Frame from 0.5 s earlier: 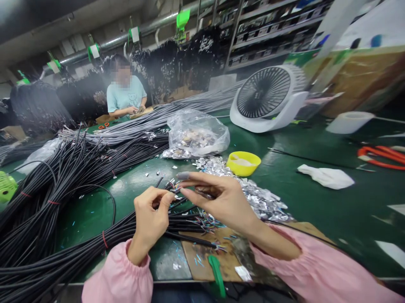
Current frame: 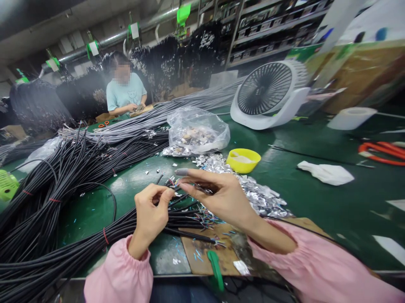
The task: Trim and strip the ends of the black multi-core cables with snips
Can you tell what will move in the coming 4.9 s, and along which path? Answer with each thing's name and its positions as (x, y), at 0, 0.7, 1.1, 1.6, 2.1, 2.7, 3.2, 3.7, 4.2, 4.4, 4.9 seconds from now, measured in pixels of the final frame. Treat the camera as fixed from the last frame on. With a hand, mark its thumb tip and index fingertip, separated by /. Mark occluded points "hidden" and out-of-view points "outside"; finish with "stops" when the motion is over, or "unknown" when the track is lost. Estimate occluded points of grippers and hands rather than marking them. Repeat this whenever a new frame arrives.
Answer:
small black snips: (202, 188) (204, 160) (190, 175) (194, 185) (197, 192) (195, 195) (200, 191) (198, 192) (183, 194) (186, 189) (195, 182)
black multi-core cable: hidden (125, 221) (117, 226) (124, 222) (125, 218) (124, 219) (125, 218) (123, 220) (126, 218) (128, 216) (123, 220)
left hand: (170, 189)/(174, 196) (167, 197)/(169, 195) (154, 178)/(155, 177) (162, 190)/(167, 183) (164, 189)/(169, 191) (167, 191)/(165, 192) (171, 190)/(168, 209) (172, 190)/(172, 209) (168, 187)/(167, 197) (164, 192)/(170, 201) (164, 188)/(168, 190)
right hand: (182, 186)/(174, 175) (192, 157)/(183, 166) (178, 174)/(173, 177) (179, 181)/(166, 180) (177, 188)/(170, 180) (177, 188)/(170, 190) (180, 190)/(172, 183) (179, 190)/(168, 187) (174, 191)/(162, 187) (175, 190)/(165, 184) (180, 180)/(175, 185)

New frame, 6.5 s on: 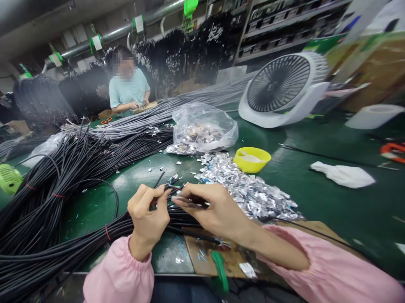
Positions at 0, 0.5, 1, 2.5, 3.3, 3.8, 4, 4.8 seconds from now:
small black snips: (195, 200) (202, 195) (203, 193) (203, 176) (202, 188) (201, 176) (202, 176) (203, 193)
left hand: (164, 192)/(167, 196) (164, 194)/(164, 200) (165, 195)/(168, 197) (168, 188)/(173, 199) (169, 191)/(174, 199) (169, 191)/(173, 198) (168, 191)/(173, 198) (173, 192)/(175, 197)
right hand: (175, 192)/(184, 202) (181, 187)/(173, 194) (183, 185)/(175, 190) (182, 171)/(184, 179) (187, 189)/(191, 199) (177, 185)/(187, 194) (177, 186)/(185, 194) (187, 188)/(186, 195)

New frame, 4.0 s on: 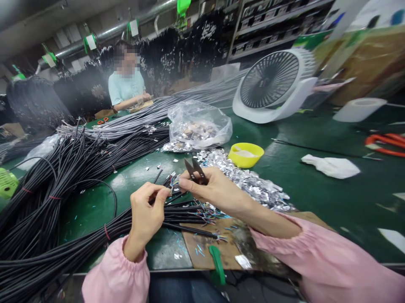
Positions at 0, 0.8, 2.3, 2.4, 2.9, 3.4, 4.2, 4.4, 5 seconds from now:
small black snips: (197, 173) (198, 189) (205, 183) (199, 186) (199, 184) (197, 180) (200, 178) (201, 178) (198, 180)
left hand: (165, 189)/(170, 195) (170, 190)/(172, 194) (166, 186)/(168, 195) (166, 187)/(168, 195) (168, 189)/(170, 197) (171, 190)/(172, 197) (166, 189)/(171, 186) stops
right hand: (173, 183)/(181, 191) (183, 185)/(182, 192) (183, 180)/(181, 182) (181, 182)/(180, 185) (182, 180)/(178, 188) (179, 184)/(173, 174) (178, 182)/(172, 172) (179, 183)/(173, 173) (179, 185)/(173, 178)

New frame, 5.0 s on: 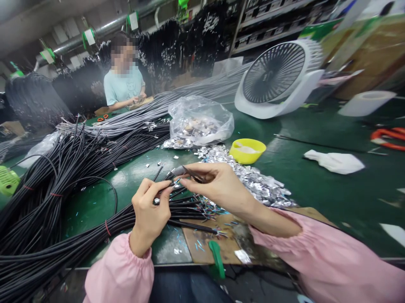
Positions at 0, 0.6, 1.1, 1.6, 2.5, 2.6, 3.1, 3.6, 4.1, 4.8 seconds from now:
small black snips: (198, 176) (200, 178) (196, 179) (196, 187) (198, 187) (198, 188) (198, 187) (196, 188) (194, 173) (201, 178)
left hand: (167, 186)/(172, 184) (165, 186)/(170, 181) (159, 184)/(160, 183) (162, 187)/(166, 184) (161, 187)/(161, 189) (161, 187)/(161, 189) (161, 187)/(161, 189) (160, 182)/(166, 201) (169, 187)/(173, 193) (162, 182)/(169, 197)
right hand: (179, 181)/(173, 174) (180, 180)/(171, 174) (179, 174)/(171, 171) (174, 181)/(165, 187) (175, 180)/(167, 187) (175, 180)/(168, 188) (175, 180)/(169, 186) (177, 182)/(170, 186) (171, 178)/(181, 186) (181, 171)/(182, 178)

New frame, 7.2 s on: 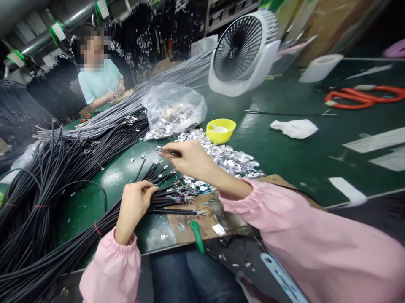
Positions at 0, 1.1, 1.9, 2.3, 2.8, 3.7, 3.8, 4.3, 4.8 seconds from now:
small black snips: (171, 152) (174, 164) (174, 170) (175, 170) (177, 176) (180, 153) (172, 163) (170, 158) (170, 169)
left hand: (154, 185)/(156, 191) (150, 173)/(153, 171) (149, 172)/(150, 178) (146, 168)/(148, 186) (154, 175)/(146, 196) (154, 174)/(157, 174) (151, 173)/(154, 172) (159, 178)/(157, 185) (146, 177)/(151, 185)
right hand: (160, 154)/(159, 157) (159, 163)/(153, 166) (155, 168)/(150, 170) (156, 167)/(152, 168) (164, 173)/(150, 177) (163, 155)/(161, 156) (158, 161)/(158, 166) (156, 172)/(162, 174) (147, 175)/(158, 179)

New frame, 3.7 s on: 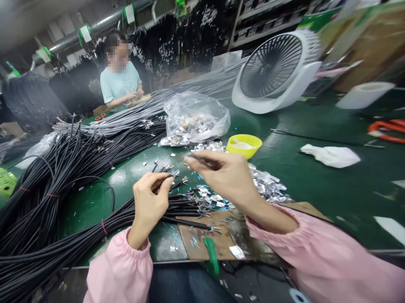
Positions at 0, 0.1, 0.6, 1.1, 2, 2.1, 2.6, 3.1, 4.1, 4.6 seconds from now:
small black snips: (206, 162) (195, 171) (193, 166) (193, 177) (196, 180) (196, 180) (196, 179) (193, 165) (189, 172) (195, 174)
left hand: (171, 179)/(174, 180) (168, 178)/(171, 177) (177, 184)/(173, 191) (163, 181)/(167, 190) (158, 182)/(165, 192) (159, 182)/(165, 189) (166, 175)/(168, 196) (173, 184)/(174, 183) (174, 181)/(178, 188) (170, 180)/(171, 185)
right hand: (185, 161)/(183, 162) (179, 167)/(177, 172) (177, 177)/(180, 181) (169, 180)/(176, 185) (174, 176)/(166, 181) (175, 175)/(167, 180) (175, 174)/(171, 181) (171, 174)/(181, 176) (180, 166)/(182, 174) (176, 171)/(176, 178)

